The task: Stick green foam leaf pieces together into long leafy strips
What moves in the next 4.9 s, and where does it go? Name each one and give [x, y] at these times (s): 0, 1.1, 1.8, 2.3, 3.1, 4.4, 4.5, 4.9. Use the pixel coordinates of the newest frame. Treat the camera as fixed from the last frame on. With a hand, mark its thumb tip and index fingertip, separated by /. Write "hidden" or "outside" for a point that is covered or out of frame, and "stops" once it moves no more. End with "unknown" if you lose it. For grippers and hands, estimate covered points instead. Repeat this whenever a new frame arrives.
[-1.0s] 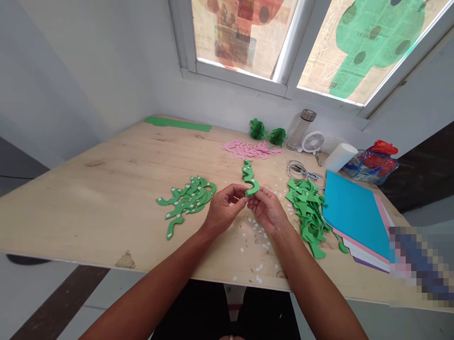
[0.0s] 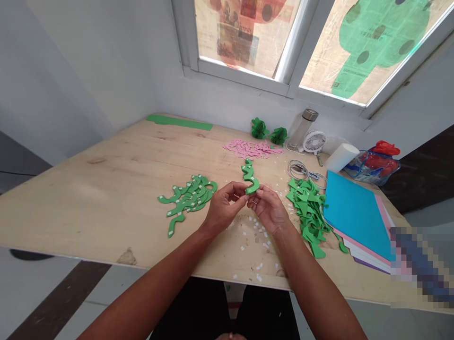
left hand: [250, 198]/[250, 190] [252, 200]/[251, 191] [252, 200]/[251, 192] [251, 196]/[247, 194] [254, 201]/[251, 198] [255, 201]/[251, 205] [250, 194]/[248, 201] [249, 193]/[246, 193]
right hand: [256, 192]/[255, 189] [256, 189]/[255, 192] [254, 190]/[254, 191] [252, 191]/[251, 192] [255, 189]/[253, 192] [261, 188]/[259, 188] [261, 188]/[259, 189] [250, 193]/[247, 194]

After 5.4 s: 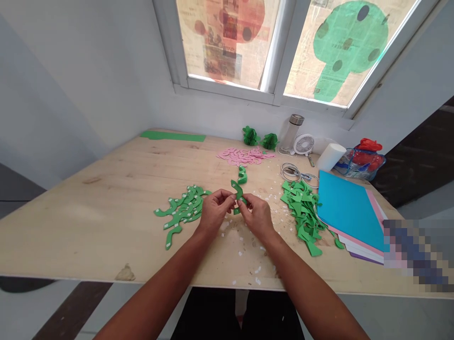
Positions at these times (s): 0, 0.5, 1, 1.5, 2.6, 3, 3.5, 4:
wavy green foam leaf strip: [239, 194] [237, 194] [241, 199] [247, 200] [248, 199] [248, 200] [247, 199] [253, 197]
wavy green foam piece with white tape dots: [171, 208] [171, 208] [171, 208] [171, 208] [169, 208] [176, 197] [207, 187] [250, 191]
left hand: [238, 197]/[234, 200] [238, 199]/[233, 202] [241, 200]/[236, 204] [237, 197]/[236, 201] [160, 213]/[156, 214] [167, 203]/[166, 199] [205, 194]/[200, 192] [243, 193]/[239, 195]
right hand: [239, 203]/[236, 206] [237, 205]/[238, 206] [244, 198]/[238, 199] [248, 193]/[245, 198] [250, 193]/[247, 198] [249, 193]/[246, 198] [249, 193]/[246, 198] [256, 188]/[253, 190]

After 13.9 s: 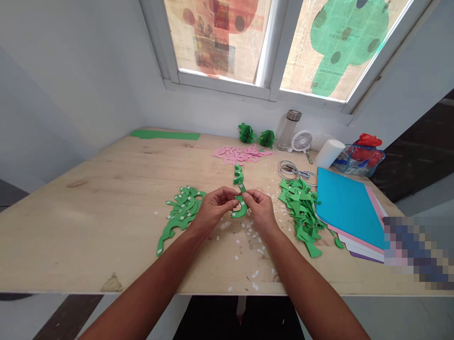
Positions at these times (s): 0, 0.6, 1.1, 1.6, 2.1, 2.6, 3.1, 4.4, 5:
wavy green foam leaf strip: [242, 202] [242, 202] [243, 203] [240, 201] [232, 193] stops
wavy green foam piece with white tape dots: [240, 200] [241, 200] [242, 202] [239, 200] [231, 192] stops
left hand: [241, 203]/[239, 197] [241, 203]/[239, 197] [241, 200]/[238, 202] [238, 198]/[234, 201] [230, 193]/[226, 193] stops
right hand: [242, 194]/[239, 195] [242, 194]/[239, 196] [242, 195]/[239, 197] [239, 196]/[237, 196] [238, 198]/[235, 195] [236, 203]/[234, 193] [237, 204]/[230, 196] [235, 204]/[231, 203] [235, 204]/[230, 203]

